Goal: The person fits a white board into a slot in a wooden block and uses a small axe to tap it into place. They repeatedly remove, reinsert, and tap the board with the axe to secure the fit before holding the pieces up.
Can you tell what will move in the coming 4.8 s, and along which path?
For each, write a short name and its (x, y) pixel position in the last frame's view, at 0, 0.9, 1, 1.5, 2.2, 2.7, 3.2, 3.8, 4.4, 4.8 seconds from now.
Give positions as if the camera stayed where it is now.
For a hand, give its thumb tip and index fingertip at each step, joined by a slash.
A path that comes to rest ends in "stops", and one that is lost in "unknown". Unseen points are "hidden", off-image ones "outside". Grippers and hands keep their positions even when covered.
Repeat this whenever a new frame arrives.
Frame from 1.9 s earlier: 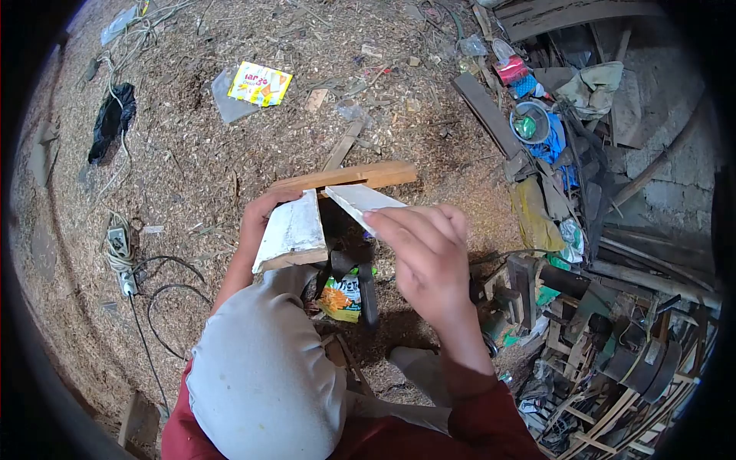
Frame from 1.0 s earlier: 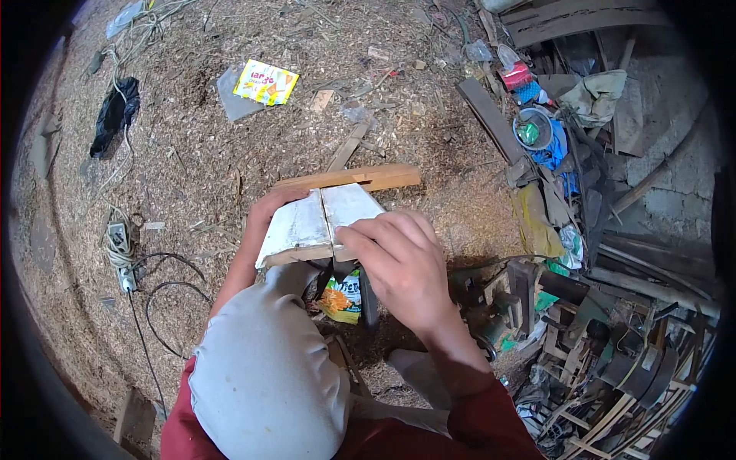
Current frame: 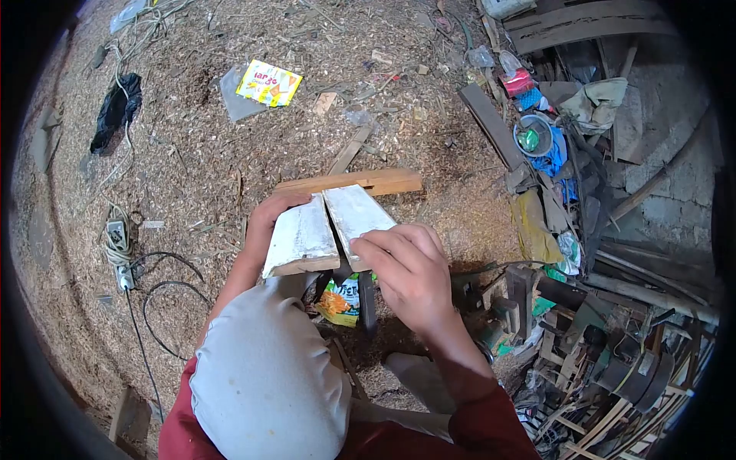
white painted board: (302, 238) (302, 242) (303, 244) (306, 246) (298, 218) (313, 247) (310, 207) (308, 171) (300, 156) (301, 193)
white painted board: (361, 221) (357, 228) (359, 229) (361, 230) (356, 214) (345, 213) (344, 199) (346, 176) (346, 175) (339, 183)
left hand: (297, 216)/(309, 201) (297, 216)/(306, 200) (299, 215)/(302, 197) (300, 212)/(282, 181) (299, 217)/(293, 180) (283, 215)/(274, 185) (278, 203)/(275, 181) (282, 200)/(272, 177) (282, 196)/(274, 171) (280, 201)/(274, 180)
right hand: (373, 269)/(359, 244) (366, 287)/(349, 258) (369, 285)/(353, 256) (379, 281)/(361, 254) (376, 264)/(359, 237) (383, 247)/(362, 217) (381, 228)/(358, 201) (376, 190)/(362, 167) (378, 193)/(366, 166) (379, 203)/(349, 178)

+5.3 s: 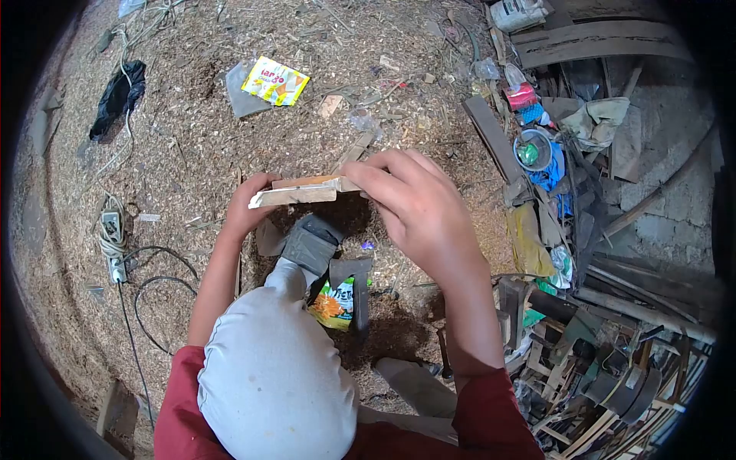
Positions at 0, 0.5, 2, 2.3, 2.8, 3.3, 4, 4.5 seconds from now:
white painted board: (293, 195) (287, 195) (308, 216) (325, 229) (335, 236) (347, 224) (327, 214) (325, 209)
white painted board: (347, 184) (350, 189) (361, 209) (365, 215) (386, 225) (389, 216) (363, 186) (374, 186)
slotted wooden block: (324, 179) (317, 180) (347, 186) stops
left hand: (281, 202)/(278, 183) (282, 202)/(278, 183) (318, 225)/(327, 196) (345, 231)/(344, 203) (342, 224)/(330, 206) (339, 215)/(339, 190) (334, 215)/(337, 196) (332, 208)/(337, 188)
right hand: (384, 196)/(356, 170) (385, 201)/(358, 178) (382, 215)/(380, 203) (384, 220)/(387, 204) (435, 237)/(470, 201) (401, 248)/(413, 223) (369, 201)/(377, 175) (382, 201)/(377, 183)

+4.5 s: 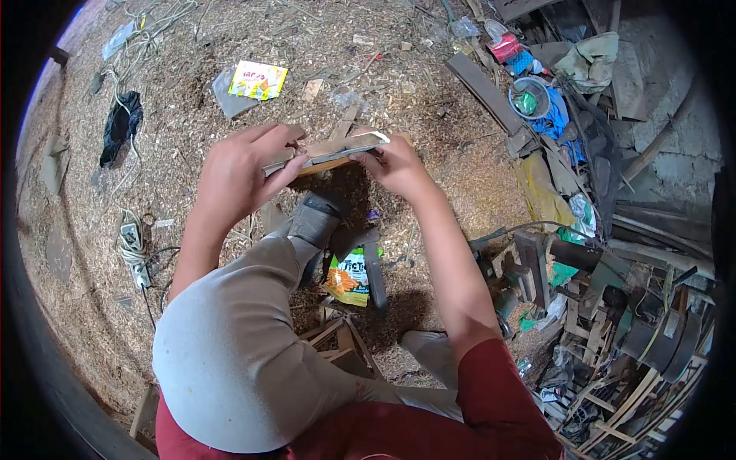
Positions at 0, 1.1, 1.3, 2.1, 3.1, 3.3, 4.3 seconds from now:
white painted board: (347, 144) (379, 204) (381, 193) (381, 196) (411, 158) (408, 146) (392, 132)
right hand: (358, 156)/(350, 140) (382, 191)/(374, 177) (381, 200)/(378, 177) (383, 198)/(383, 181) (408, 163)/(406, 148) (401, 155)/(401, 140) (388, 146)/(388, 116)

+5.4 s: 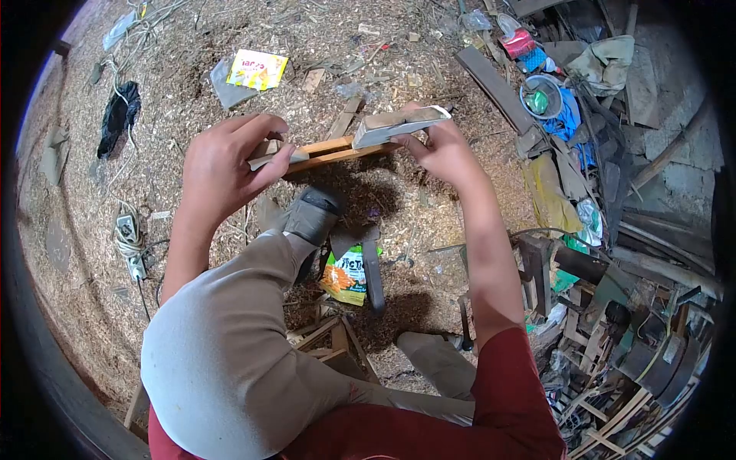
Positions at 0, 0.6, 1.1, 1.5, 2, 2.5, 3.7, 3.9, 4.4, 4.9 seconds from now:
white painted board: (274, 154) (274, 155) (275, 157) (275, 157) (273, 156) (274, 156) (307, 155) (311, 155) (307, 157) (300, 154)
white painted board: (399, 125) (407, 125) (407, 123) (408, 125) (413, 123) (444, 122) (413, 194) (421, 193) (439, 189) (457, 183)
left hand: (290, 151)/(279, 134) (284, 150)/(279, 134) (285, 150)/(279, 135) (284, 151)/(278, 135) (281, 150)/(275, 134) (282, 150)/(277, 134) (304, 143)/(312, 130) (310, 146)/(312, 128) (311, 153)/(308, 130) (301, 159)/(309, 129)
right hand: (396, 143)/(396, 121) (405, 142)/(405, 118) (399, 136)/(404, 122) (404, 139)/(406, 116) (403, 138)/(406, 127) (432, 131)/(435, 115) (401, 199)/(414, 180) (409, 195)/(422, 177) (418, 191)/(423, 184) (435, 184)/(449, 178)

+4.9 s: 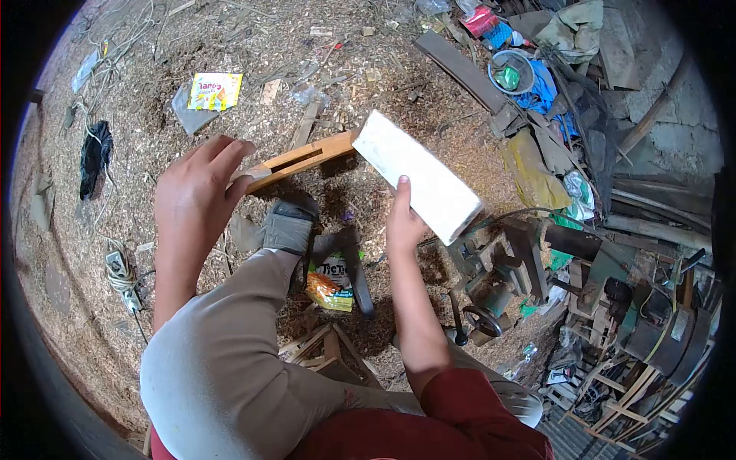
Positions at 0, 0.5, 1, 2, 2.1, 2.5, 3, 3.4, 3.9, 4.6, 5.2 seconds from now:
white painted board: (246, 175) (246, 173) (249, 175) (247, 173) (247, 171) (237, 171) (197, 204) (225, 214) (218, 213) stops
white painted board: (417, 177) (421, 164) (414, 161) (388, 181) stops
small axe: (352, 261) (352, 261) (352, 261) (352, 261) (350, 257) (353, 257) (367, 260) (410, 224) (397, 158) (392, 153) (394, 151)
left hand: (244, 180)/(245, 150) (242, 178)/(245, 149) (244, 175)/(246, 147) (242, 171)/(243, 141) (242, 169)/(242, 139) (266, 177)/(265, 157) (333, 202)/(340, 178) (345, 160)/(339, 130) (334, 162)/(328, 142) (337, 158)/(330, 141) (333, 146)/(328, 143)
right hand: (398, 180)/(414, 171) (407, 165)/(427, 159) (388, 164)/(413, 147) (350, 258)/(362, 253) (343, 272)/(356, 263) (348, 269)/(362, 253) (357, 258)/(362, 250) (404, 204)/(409, 201) (387, 142)/(394, 139) (380, 144)/(390, 138) (381, 145)/(391, 141)

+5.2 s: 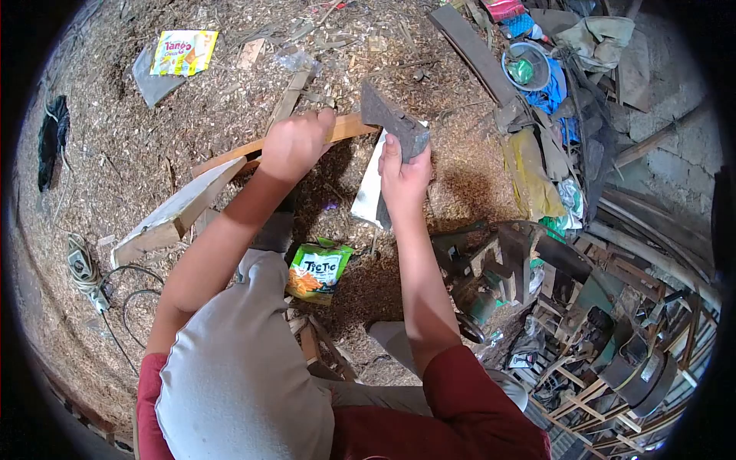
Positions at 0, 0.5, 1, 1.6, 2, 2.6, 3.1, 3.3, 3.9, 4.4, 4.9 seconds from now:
white painted board: (177, 214) (182, 222) (195, 237) (199, 238) (201, 241) (194, 235) (195, 239) (193, 237) (199, 239) (199, 237) (197, 231)
slotted wooden block: (284, 141) (284, 142) (287, 142) (286, 141) (285, 141) (285, 139) (284, 138) (284, 138) (287, 142) (289, 142) (298, 135)
small axe: (400, 147) (395, 147) (398, 152) (397, 159) (399, 166) (396, 153) (396, 152) (393, 151) (396, 157) (396, 162) (401, 199)
left hand: (324, 130)/(318, 126) (345, 145)/(329, 116) (344, 149)/(326, 129) (345, 150)/(330, 128) (341, 151)/(329, 128) (339, 149)/(327, 126) (332, 151)/(328, 125) (333, 151)/(328, 125) (342, 151)/(330, 127) (343, 150)/(332, 126) (335, 165)/(336, 136)
right hand: (385, 137)/(396, 132) (375, 140)/(393, 133) (378, 147)/(390, 141) (378, 156)/(390, 151) (386, 163)/(394, 153) (380, 153)/(388, 149) (378, 152)/(386, 146) (377, 151)/(386, 145) (378, 154)/(391, 152) (379, 158)/(392, 154) (411, 178)/(402, 186)

